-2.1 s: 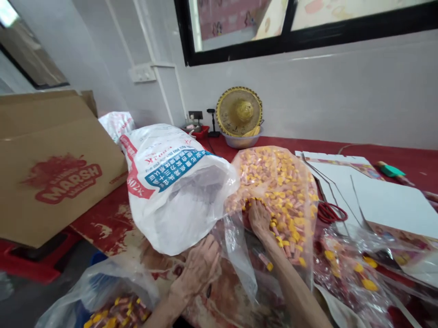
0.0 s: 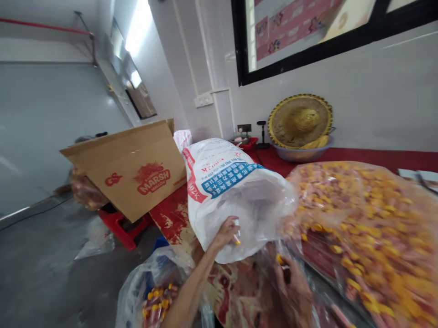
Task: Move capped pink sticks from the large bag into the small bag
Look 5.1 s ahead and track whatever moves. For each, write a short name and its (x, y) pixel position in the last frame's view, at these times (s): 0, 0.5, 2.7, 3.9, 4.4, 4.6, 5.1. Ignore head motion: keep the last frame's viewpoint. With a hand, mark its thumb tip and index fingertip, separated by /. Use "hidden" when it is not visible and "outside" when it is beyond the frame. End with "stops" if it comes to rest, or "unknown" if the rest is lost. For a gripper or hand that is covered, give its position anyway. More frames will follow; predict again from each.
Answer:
pink stick with yellow cap: (236, 241) (274, 290) (269, 291) hidden hidden hidden hidden
pink stick with yellow cap: (280, 261) (279, 265) (273, 279) hidden hidden hidden hidden
left hand: (239, 228)/(239, 220) (271, 261)/(265, 255) (262, 266)/(268, 260) (274, 290)/(276, 286) (275, 298)/(282, 293) (258, 267)/(259, 250) (252, 280)/(261, 272)
right hand: (275, 264)/(274, 261) (287, 258)/(280, 264) (332, 244)/(333, 236) (318, 301)/(301, 272) (327, 298)/(326, 274) (289, 282)/(296, 268) (275, 275)/(275, 275)

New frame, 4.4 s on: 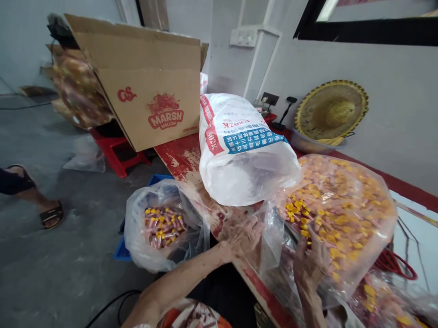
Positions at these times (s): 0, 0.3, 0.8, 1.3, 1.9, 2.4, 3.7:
left hand: (259, 231)/(265, 230) (251, 212)/(257, 202) (245, 218)/(252, 215) (209, 204)/(212, 204) (254, 212)/(257, 209) (250, 225)/(255, 224) (255, 191)/(257, 189)
right hand: (302, 237)/(302, 227) (284, 223)/(285, 218) (264, 219)/(261, 220) (262, 221)/(258, 220) (268, 218)/(263, 219) (266, 219)/(262, 222) (263, 217)/(256, 220)

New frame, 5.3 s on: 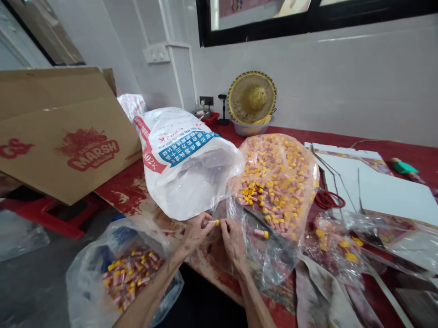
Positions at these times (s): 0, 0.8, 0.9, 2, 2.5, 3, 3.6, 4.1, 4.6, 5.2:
pink stick with yellow cap: hidden hidden hidden hidden hidden (216, 229) (201, 220) (193, 223) (184, 227) hidden
pink stick with yellow cap: hidden hidden hidden hidden hidden (223, 211) (224, 210) (224, 212) (222, 211) (221, 222)
right hand: (222, 219)/(217, 226) (248, 206)/(246, 202) (246, 206)/(245, 203) unknown

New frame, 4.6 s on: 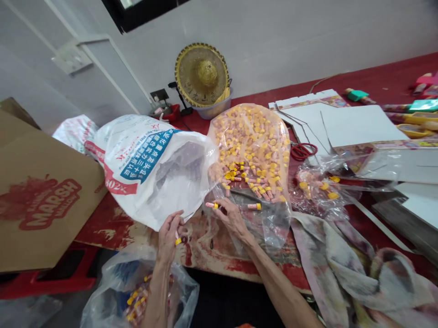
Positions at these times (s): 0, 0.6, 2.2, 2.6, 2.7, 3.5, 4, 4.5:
pink stick with yellow cap: (212, 205) (214, 216) hidden hidden hidden hidden hidden hidden
left hand: (182, 214)/(185, 212) (211, 212)/(212, 214) (202, 218)/(199, 214) (211, 221)/(207, 220) (209, 221)/(206, 217) (207, 225)/(207, 221) (215, 221)/(212, 223) (214, 222)/(212, 222)
right hand: (213, 207)/(209, 207) (231, 197)/(225, 182) (218, 215)/(219, 220) (209, 225)/(213, 222) (210, 222)/(218, 219) (206, 227)/(213, 217) (211, 222)/(214, 217) (210, 222)/(214, 216)

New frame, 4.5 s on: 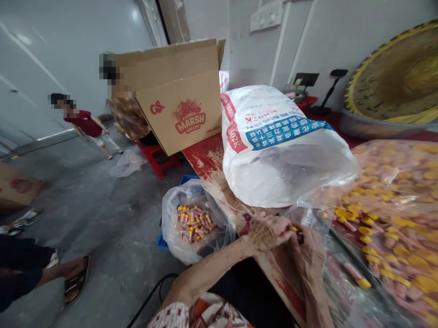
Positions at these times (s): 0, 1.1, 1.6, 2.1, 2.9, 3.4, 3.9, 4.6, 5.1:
pink stick with yellow cap: hidden hidden hidden (288, 245) (304, 256) (310, 262) hidden hidden hidden
pink stick with yellow cap: (293, 228) (293, 227) (292, 226) (294, 237) (307, 241) (314, 248) hidden hidden hidden
pink stick with yellow cap: hidden hidden hidden (301, 222) (312, 225) (315, 225) (311, 226) (306, 228) (304, 228)
left hand: (292, 230)/(287, 227) (288, 234)/(279, 230) (279, 224)/(275, 223) (296, 225)/(287, 230) (306, 232)/(297, 234) (316, 236)/(302, 238) (284, 237)/(286, 237) (285, 238)/(285, 236) (210, 204)/(213, 206)
right hand: (294, 227)/(290, 224) (290, 227)/(290, 224) (291, 227)/(289, 225) (309, 222)/(299, 223) (318, 224)/(311, 226) (322, 226)/(311, 226) unknown

